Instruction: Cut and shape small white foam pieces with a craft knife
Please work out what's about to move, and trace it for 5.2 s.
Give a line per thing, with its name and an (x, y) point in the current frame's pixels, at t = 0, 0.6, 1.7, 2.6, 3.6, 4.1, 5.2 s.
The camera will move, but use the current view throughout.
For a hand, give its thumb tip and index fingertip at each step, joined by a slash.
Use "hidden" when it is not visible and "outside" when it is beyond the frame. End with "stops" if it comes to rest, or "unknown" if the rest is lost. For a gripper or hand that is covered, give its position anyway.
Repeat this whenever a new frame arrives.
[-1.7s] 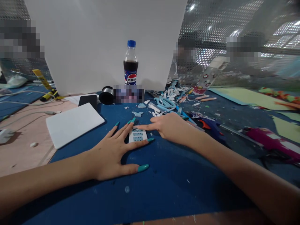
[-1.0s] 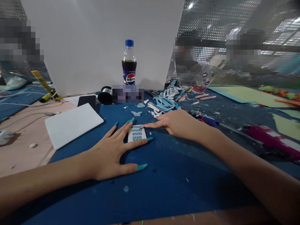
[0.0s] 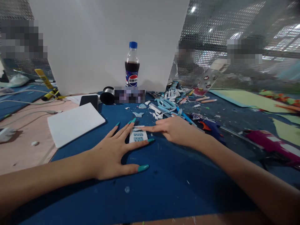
right hand: (162, 128)/(142, 128) (161, 128)/(141, 129) (161, 127)/(140, 128) (160, 127)/(139, 128) (162, 127)/(141, 129) (167, 128)/(144, 129) (169, 126)/(147, 129)

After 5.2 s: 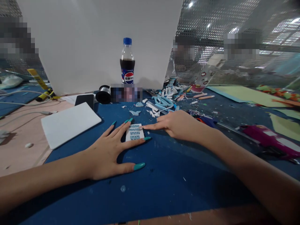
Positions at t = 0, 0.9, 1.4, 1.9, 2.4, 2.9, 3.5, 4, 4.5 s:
right hand: (165, 124)/(144, 127) (159, 124)/(137, 126) (156, 125)/(136, 127) (156, 126)/(135, 127) (165, 123)/(143, 126) (168, 117)/(146, 115) (159, 125)/(139, 127) stops

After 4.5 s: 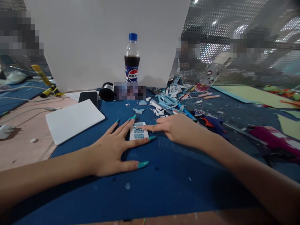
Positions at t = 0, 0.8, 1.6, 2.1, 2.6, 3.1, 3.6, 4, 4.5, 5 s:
right hand: (163, 126)/(142, 127) (161, 125)/(139, 126) (163, 125)/(141, 127) (163, 126)/(142, 127) (167, 126)/(145, 127) (171, 124)/(149, 126) (179, 114)/(155, 111) (167, 127)/(145, 127) (165, 128)/(142, 129) (164, 128)/(141, 128)

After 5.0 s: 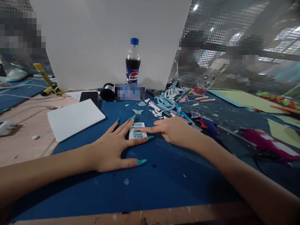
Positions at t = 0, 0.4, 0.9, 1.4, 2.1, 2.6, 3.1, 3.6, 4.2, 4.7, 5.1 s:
right hand: (162, 128)/(140, 128) (161, 129)/(139, 130) (162, 130)/(140, 130) (164, 129)/(143, 130) (167, 129)/(145, 130) (168, 129)/(148, 131) (166, 128)/(145, 127) (163, 130)/(142, 129) (164, 129)/(142, 129) (162, 128)/(141, 130) (161, 129)/(139, 131)

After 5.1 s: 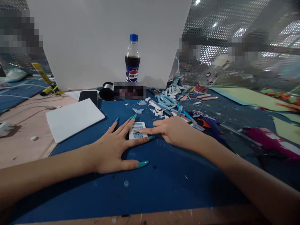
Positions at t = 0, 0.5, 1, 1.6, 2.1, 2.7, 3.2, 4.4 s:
right hand: (162, 129)/(139, 131) (162, 129)/(140, 131) (162, 129)/(140, 130) (166, 129)/(144, 130) (169, 129)/(147, 130) (171, 122)/(150, 117) (168, 121)/(150, 116) (164, 134)/(142, 133)

